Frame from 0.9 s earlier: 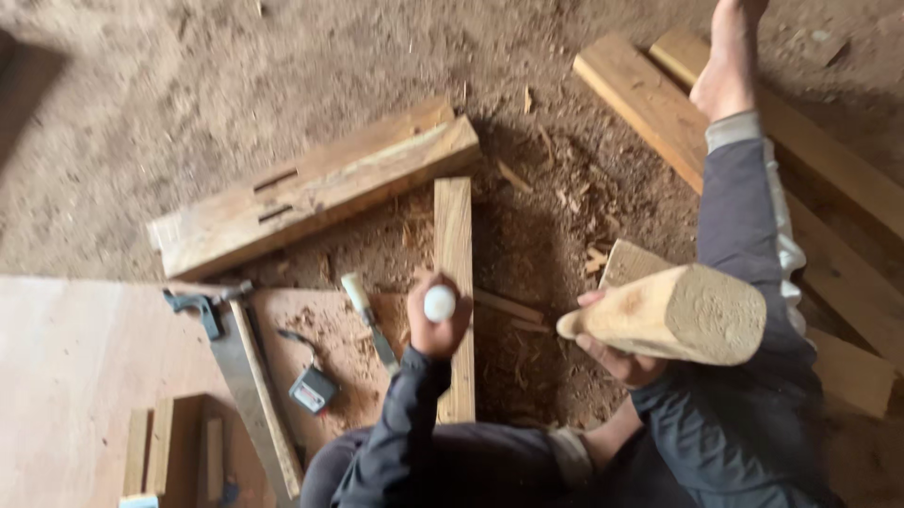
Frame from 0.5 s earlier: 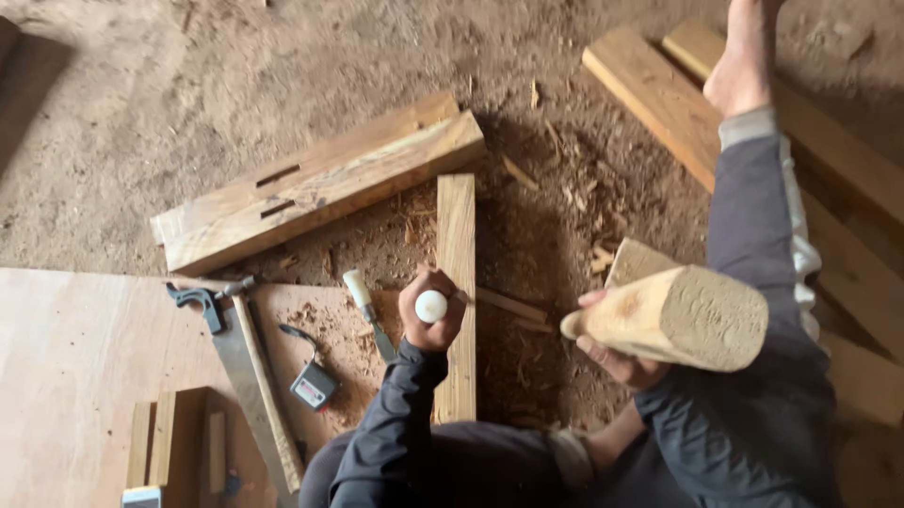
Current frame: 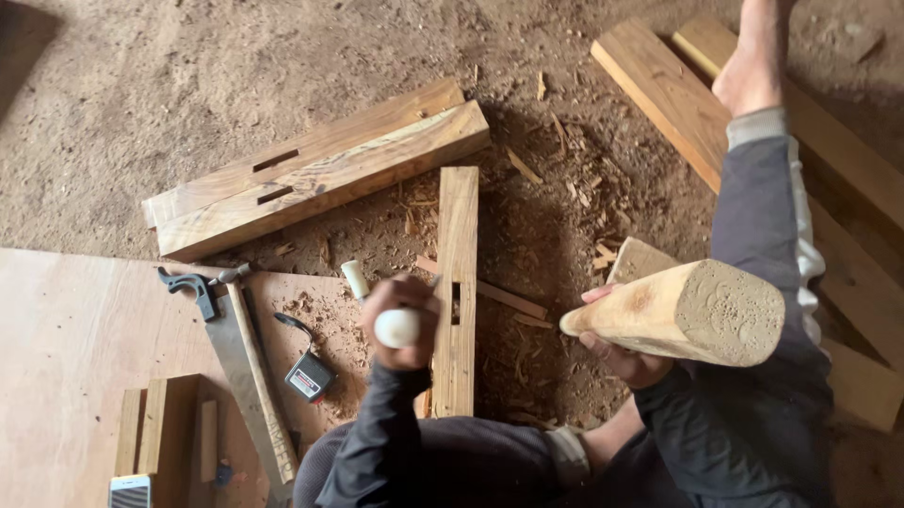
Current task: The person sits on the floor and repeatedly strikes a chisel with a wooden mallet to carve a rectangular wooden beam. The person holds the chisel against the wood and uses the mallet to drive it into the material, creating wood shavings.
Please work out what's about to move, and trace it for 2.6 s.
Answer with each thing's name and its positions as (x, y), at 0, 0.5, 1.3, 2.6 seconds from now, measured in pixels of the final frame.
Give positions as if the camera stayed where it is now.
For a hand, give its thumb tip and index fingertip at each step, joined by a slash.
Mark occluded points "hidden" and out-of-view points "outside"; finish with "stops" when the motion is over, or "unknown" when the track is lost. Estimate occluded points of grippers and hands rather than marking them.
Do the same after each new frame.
wooden mallet: (682, 315) (649, 282) (603, 299) (698, 364)
chisel with white handle and green band: (398, 326) (326, 289) (343, 343) (343, 343)
wooden beam with mortise slot: (455, 294) (455, 294) (455, 294) (445, 393)
left hand: (428, 297)/(422, 299) (338, 273)/(313, 282) (257, 447)/(245, 447) (662, 393)/(607, 375)
right hand: (583, 334)/(590, 308) (570, 306)/(574, 276) (609, 319)/(630, 285) (601, 345)/(628, 307)

